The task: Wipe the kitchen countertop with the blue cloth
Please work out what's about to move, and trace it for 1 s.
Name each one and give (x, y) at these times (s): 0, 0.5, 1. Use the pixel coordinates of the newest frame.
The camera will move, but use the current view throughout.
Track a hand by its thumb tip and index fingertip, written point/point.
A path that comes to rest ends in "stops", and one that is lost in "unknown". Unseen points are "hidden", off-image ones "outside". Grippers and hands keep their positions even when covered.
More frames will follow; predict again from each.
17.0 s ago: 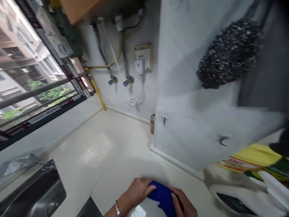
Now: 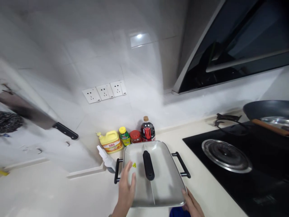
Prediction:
left hand: (135, 175)/(130, 165) (125, 194)/(120, 188) (126, 194)/(125, 189)

